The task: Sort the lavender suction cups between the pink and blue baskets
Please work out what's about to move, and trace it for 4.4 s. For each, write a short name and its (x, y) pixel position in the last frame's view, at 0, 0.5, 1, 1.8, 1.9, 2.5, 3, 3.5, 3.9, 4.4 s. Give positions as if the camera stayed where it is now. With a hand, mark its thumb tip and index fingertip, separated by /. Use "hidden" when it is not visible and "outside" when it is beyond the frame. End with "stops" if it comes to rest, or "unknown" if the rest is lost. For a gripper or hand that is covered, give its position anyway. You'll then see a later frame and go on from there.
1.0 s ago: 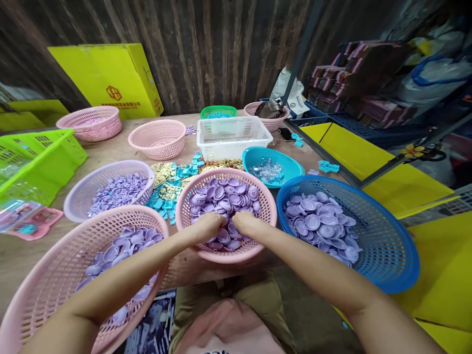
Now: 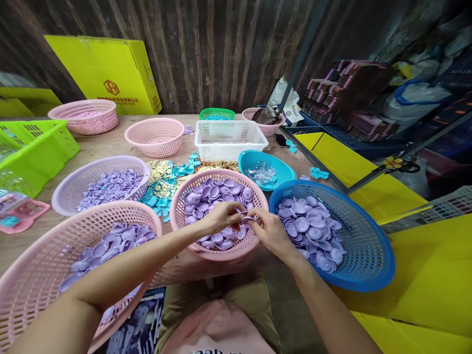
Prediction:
left hand: (243, 217)/(246, 217) (228, 227)/(229, 232) (217, 224)/(216, 228) (233, 235)/(232, 233) (236, 238)/(235, 235) (241, 221)/(243, 219) (278, 214)/(287, 204) (222, 233)/(223, 237) (225, 235)/(225, 238) (229, 225)/(238, 225)
right hand: (251, 218)/(248, 219) (263, 216)/(259, 215) (237, 227)/(236, 229) (283, 211)/(278, 211) (266, 215)/(257, 216) (250, 219)/(251, 222) (332, 203)/(338, 201) (244, 221)/(243, 223) (240, 221)/(239, 224) (248, 216)/(243, 211)

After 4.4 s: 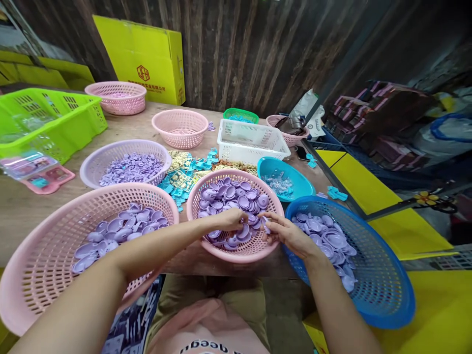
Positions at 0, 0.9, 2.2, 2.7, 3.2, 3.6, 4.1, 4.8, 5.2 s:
lavender suction cup: (265, 224) (326, 224) hidden hidden hidden hidden hidden hidden hidden
lavender suction cup: hidden hidden hidden (294, 219) (344, 245) hidden hidden hidden hidden
left hand: (240, 227)/(248, 229) (256, 230)/(257, 227) (241, 230)/(241, 234) (287, 226)/(305, 217) (249, 231)/(250, 236) (252, 232)/(253, 235) (260, 227)/(259, 228) (237, 213)/(237, 213) (165, 166)/(165, 164)
right hand: (264, 223)/(257, 216) (316, 219)/(315, 218) (287, 226)/(278, 221) (290, 227)/(287, 226) (334, 233)/(332, 228) (312, 234)/(303, 230) (303, 236)/(294, 234) (260, 222)/(250, 218) (259, 222)/(256, 222)

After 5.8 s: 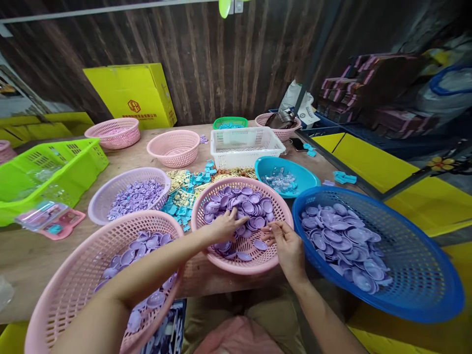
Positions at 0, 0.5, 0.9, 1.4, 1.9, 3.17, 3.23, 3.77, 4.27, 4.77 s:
left hand: (234, 239)/(248, 218) (234, 224)/(241, 219) (252, 228)/(256, 227) (256, 223)/(261, 226) (262, 227)/(267, 234) (245, 238)/(247, 239) (238, 239)/(241, 241) (189, 229)/(192, 218) (246, 224)/(251, 223) (258, 210)/(258, 211)
right hand: (273, 223)/(267, 227) (280, 224)/(275, 222) (277, 226)/(272, 227) (272, 223)/(267, 224) (274, 227)/(269, 226) (256, 236)/(252, 244) (249, 237)/(246, 244) (266, 223)/(256, 225) (263, 215)/(256, 210) (263, 207)/(260, 210)

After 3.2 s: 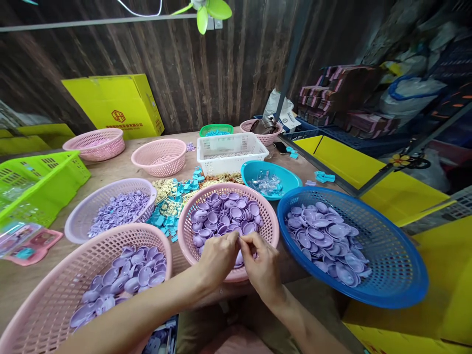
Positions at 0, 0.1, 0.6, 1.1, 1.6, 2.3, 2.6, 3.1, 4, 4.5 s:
left hand: (232, 243)/(235, 245) (226, 245)/(230, 247) (176, 240)/(179, 227) (235, 229)/(240, 228) (245, 214)/(246, 215) (242, 210)/(244, 212) (238, 218)/(242, 224) (242, 234)/(241, 234) (248, 213)/(243, 216) (252, 210)/(247, 213)
right hand: (241, 240)/(238, 249) (235, 242)/(232, 250) (254, 226)/(245, 230) (251, 218)/(244, 214) (250, 211)/(248, 214) (250, 206)/(248, 208) (266, 207)/(261, 207) (277, 212)/(270, 211) (263, 215)/(256, 216) (252, 215)/(250, 216)

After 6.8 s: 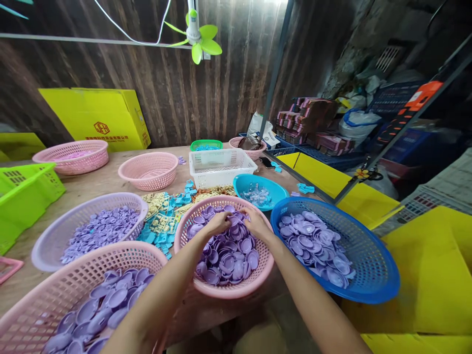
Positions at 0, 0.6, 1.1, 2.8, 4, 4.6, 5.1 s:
left hand: (228, 224)/(234, 222) (234, 213)/(227, 222) (234, 236)/(236, 231) (205, 204)/(209, 199) (215, 231)/(215, 231) (228, 229)/(232, 230) (240, 219)/(239, 224)
right hand: (247, 221)/(238, 214) (236, 222)/(231, 220) (290, 212)/(292, 209) (249, 239)/(247, 239) (246, 226)/(241, 229) (247, 222)/(240, 222) (240, 228)/(236, 230)

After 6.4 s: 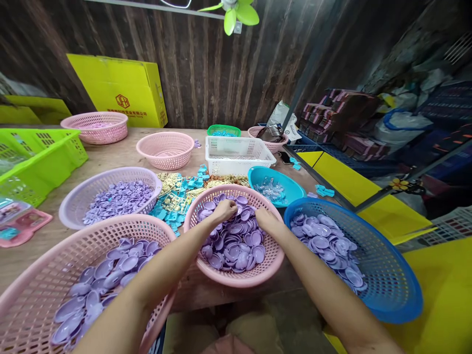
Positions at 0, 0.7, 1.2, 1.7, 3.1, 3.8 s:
left hand: (234, 210)/(234, 214) (228, 215)/(231, 216) (240, 225)/(239, 225) unknown
right hand: (260, 217)/(256, 218) (257, 220)/(254, 220) (248, 225)/(244, 224) (247, 214)/(244, 212) (226, 198)/(221, 199) (224, 206)/(220, 204)

